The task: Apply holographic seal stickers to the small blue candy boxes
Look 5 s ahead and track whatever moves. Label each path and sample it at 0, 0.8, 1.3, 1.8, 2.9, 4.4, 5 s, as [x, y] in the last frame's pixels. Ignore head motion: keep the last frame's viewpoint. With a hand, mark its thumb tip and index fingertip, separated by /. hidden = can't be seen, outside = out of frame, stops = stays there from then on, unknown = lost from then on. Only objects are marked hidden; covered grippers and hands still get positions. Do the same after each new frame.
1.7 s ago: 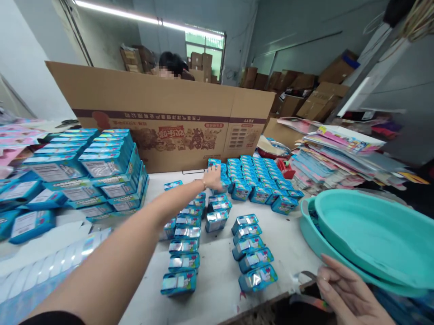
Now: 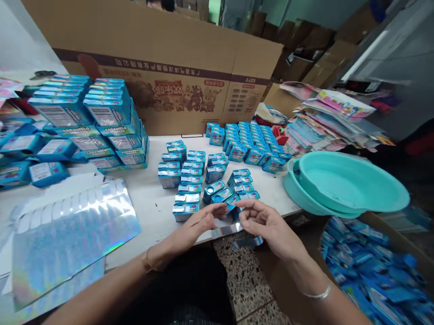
holographic sticker sheet: [73, 237] [73, 237] [73, 237] [73, 237] [73, 237] [74, 238] [96, 232]
holographic seal sticker: [226, 231] [226, 208] [228, 205] [225, 202] hidden hidden hidden
holographic seal sticker: [247, 242] [243, 226] [244, 225] [242, 222] [216, 198] hidden hidden
left hand: [215, 216]/[229, 208] [223, 209]/[220, 222] [224, 207]/[222, 217] [227, 217]/[237, 217] [211, 200]/[214, 208] [39, 235]/[11, 223] [102, 211]/[92, 181]
right hand: [241, 222]/[236, 206] [235, 200]/[228, 189] [234, 200]/[229, 189] [235, 194]/[233, 188] [222, 192]/[215, 179] [116, 212]/[112, 199] [105, 185]/[104, 183]

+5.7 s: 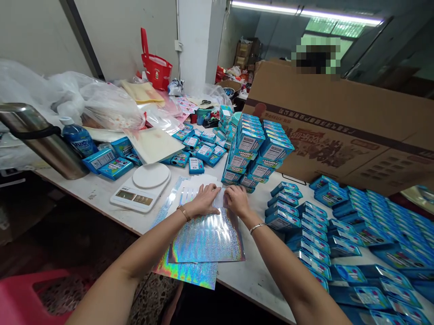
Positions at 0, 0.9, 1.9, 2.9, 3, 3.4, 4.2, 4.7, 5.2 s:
row of small blue candy boxes: [312, 253] [312, 253] [312, 253] [312, 253] [312, 253] [312, 253] [312, 253] [318, 263] [324, 252]
short row of small blue candy boxes: [397, 293] [397, 293] [397, 293] [397, 293] [397, 293] [397, 293] [397, 293] [404, 313] [397, 307]
holographic seal sticker: [224, 199] outside [363, 287] [345, 270] [346, 269] [345, 270] hidden hidden hidden
left hand: [218, 213]/[222, 190] outside/[370, 308] [367, 292]/[341, 273] [341, 271]/[326, 258] [341, 271]/[328, 260] [341, 271]/[332, 263] [351, 324]/[334, 293] [313, 289]/[293, 241] [319, 276]/[301, 239]
right hand: [226, 193]/[223, 195] outside [371, 280]/[360, 266] [359, 269]/[347, 256] [357, 269]/[349, 256] [349, 266]/[342, 251] [398, 291]/[387, 269] [359, 317]/outside [353, 312]/[407, 320]

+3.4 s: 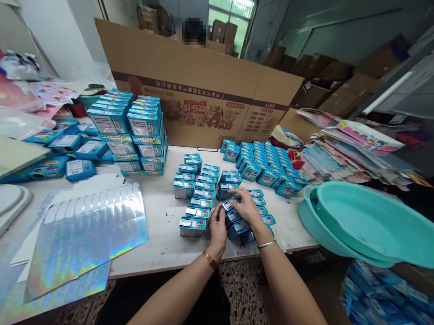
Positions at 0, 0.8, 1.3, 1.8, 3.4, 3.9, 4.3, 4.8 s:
holographic sticker sheet: [89, 235] [89, 235] [89, 235] [89, 235] [152, 194] [253, 142] [257, 148] [244, 152]
white and blue display carton: hidden hidden hidden hidden [85, 210] [85, 210] [85, 210] [80, 222]
bunch of small blue candy boxes: [236, 219] [236, 219] [236, 217] [236, 211] hidden [231, 191] stops
row of small blue candy boxes: [199, 209] [199, 209] [202, 210] [212, 199] [207, 196] stops
short row of small blue candy boxes: [261, 209] [261, 209] [257, 213] [256, 211] hidden [245, 202] stops
left hand: [223, 207]/[223, 204] [223, 240]/[220, 225] [204, 232]/[191, 202] [215, 219]/[201, 198] [48, 226]/[24, 218] unknown
right hand: [230, 201]/[226, 193] [244, 202]/[240, 192] [233, 232]/[267, 220] [234, 230]/[256, 217] [162, 186]/[174, 180] [266, 135]/[271, 135] [259, 152]/[265, 151] [111, 211]/[126, 205]

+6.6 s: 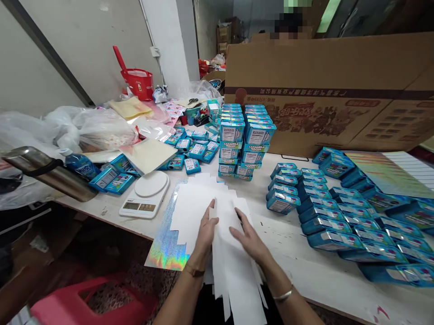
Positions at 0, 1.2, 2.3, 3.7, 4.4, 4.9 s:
white and blue display carton: [233, 257] [237, 256] [237, 238] [236, 248] [227, 245] [226, 253]
left hand: [218, 219]/[214, 200] [228, 201]/[228, 193] [230, 197]/[231, 193] [221, 233]/[218, 211] [207, 236]/[214, 235] [211, 243]/[214, 234]
right hand: [231, 227]/[234, 206] [242, 197]/[232, 200] [233, 209]/[229, 210] [247, 224]/[240, 207] [235, 224]/[225, 217] [230, 229]/[232, 226]

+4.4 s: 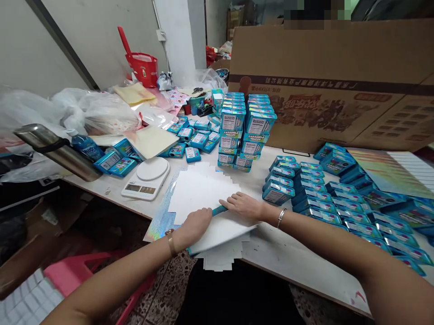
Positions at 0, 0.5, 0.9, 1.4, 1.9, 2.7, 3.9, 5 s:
white and blue display carton: [220, 229] [218, 236] [215, 238] [217, 237] [218, 238] [221, 233] [214, 235] [217, 223]
left hand: [202, 220]/[209, 220] [206, 226]/[209, 219] [191, 222]/[199, 223] [192, 223]/[197, 226] [197, 271]/[198, 245] [207, 258]/[208, 250] [188, 229]/[195, 229] [194, 234]/[205, 222]
right hand: [230, 211]/[221, 204] [224, 215]/[227, 213] [225, 212]/[223, 214] [224, 215]/[223, 218] [239, 271]/[228, 234] [230, 247]/[226, 245] [215, 214]/[212, 215] [256, 212]/[255, 203]

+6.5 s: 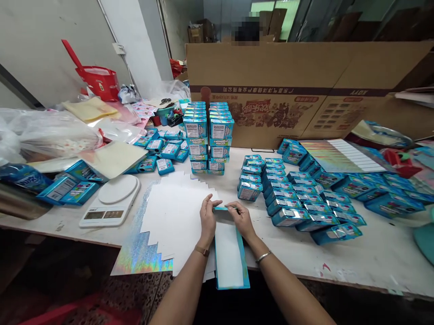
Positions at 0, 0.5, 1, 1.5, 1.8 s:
white and blue display carton: [231, 250] [231, 249] [232, 251] [231, 253] [238, 238]
left hand: [210, 200]/[213, 195] [215, 212]/[220, 212] [222, 211]/[219, 208] [225, 211]/[223, 207] [227, 203]/[231, 205]

